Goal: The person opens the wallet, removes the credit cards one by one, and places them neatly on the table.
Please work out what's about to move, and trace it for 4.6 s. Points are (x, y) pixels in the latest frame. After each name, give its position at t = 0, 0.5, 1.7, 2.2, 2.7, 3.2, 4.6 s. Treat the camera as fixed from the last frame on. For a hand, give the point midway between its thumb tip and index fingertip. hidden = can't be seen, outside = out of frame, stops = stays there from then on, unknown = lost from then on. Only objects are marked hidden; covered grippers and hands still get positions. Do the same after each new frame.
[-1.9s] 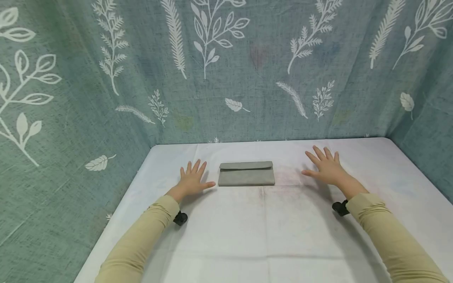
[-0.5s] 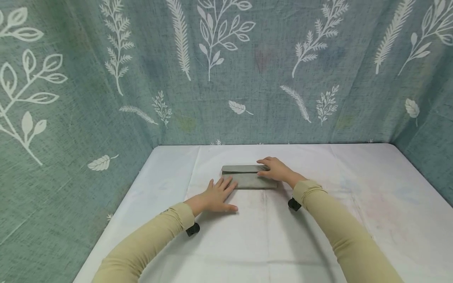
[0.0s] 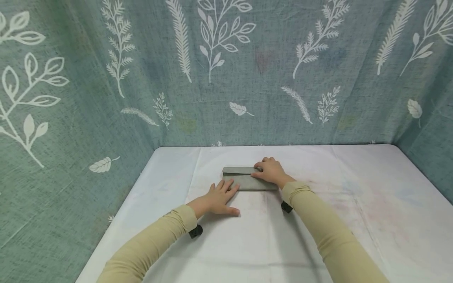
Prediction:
right hand: (244, 171) (241, 171) (240, 170) (243, 165) (259, 160) (266, 166) (266, 168)

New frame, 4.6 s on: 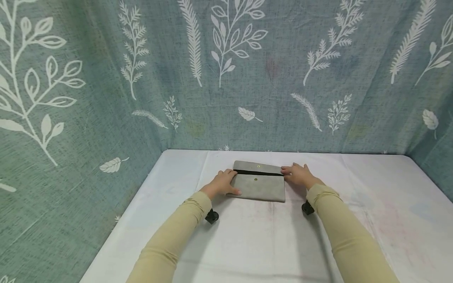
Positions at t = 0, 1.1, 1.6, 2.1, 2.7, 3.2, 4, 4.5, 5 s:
left hand: (231, 181) (225, 179) (222, 201) (224, 220) (225, 228) (223, 221) (223, 198) (222, 201) (222, 202)

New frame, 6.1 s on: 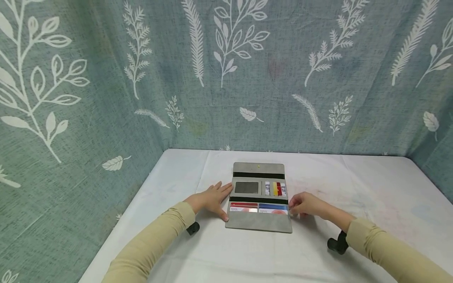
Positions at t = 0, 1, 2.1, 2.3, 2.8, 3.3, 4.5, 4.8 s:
right hand: (280, 210) (276, 212) (275, 210) (276, 210) (273, 211) (273, 210) (274, 200) (273, 201)

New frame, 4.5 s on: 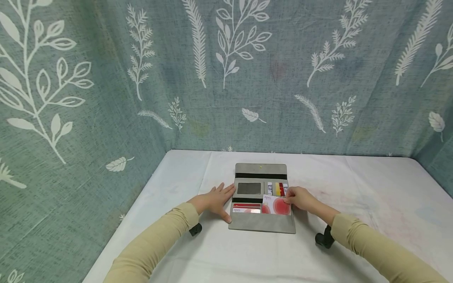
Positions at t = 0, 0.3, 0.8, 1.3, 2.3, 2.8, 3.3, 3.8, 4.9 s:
white card with red circles: (276, 205) (276, 205) (277, 204) (286, 198) (304, 182) (307, 179) (304, 177) stops
right hand: (276, 201) (275, 202) (277, 200) (287, 194) (306, 177) (310, 174) (306, 173) (305, 174) (303, 178)

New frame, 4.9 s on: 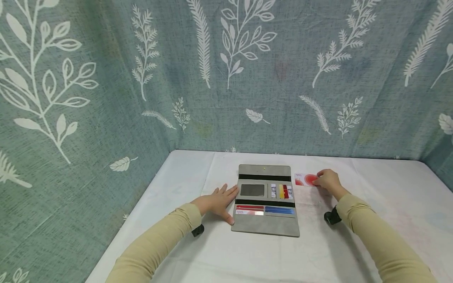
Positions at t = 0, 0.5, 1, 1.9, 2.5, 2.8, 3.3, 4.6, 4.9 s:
right hand: (307, 180) (308, 179) (314, 182) (300, 195) (289, 208) (286, 213) (284, 214) stops

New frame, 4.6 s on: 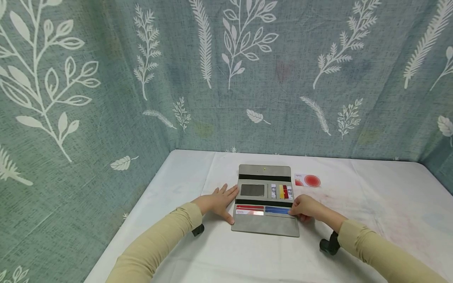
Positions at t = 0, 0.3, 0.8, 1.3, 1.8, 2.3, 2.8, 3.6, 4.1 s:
blue VIP card: (280, 211) (279, 212) (280, 210) (280, 207) (280, 207) (280, 205) (280, 204) (285, 202) (297, 198)
right hand: (282, 213) (282, 213) (282, 209) (282, 205) (281, 205) (282, 203) (283, 202) (288, 198) (299, 195)

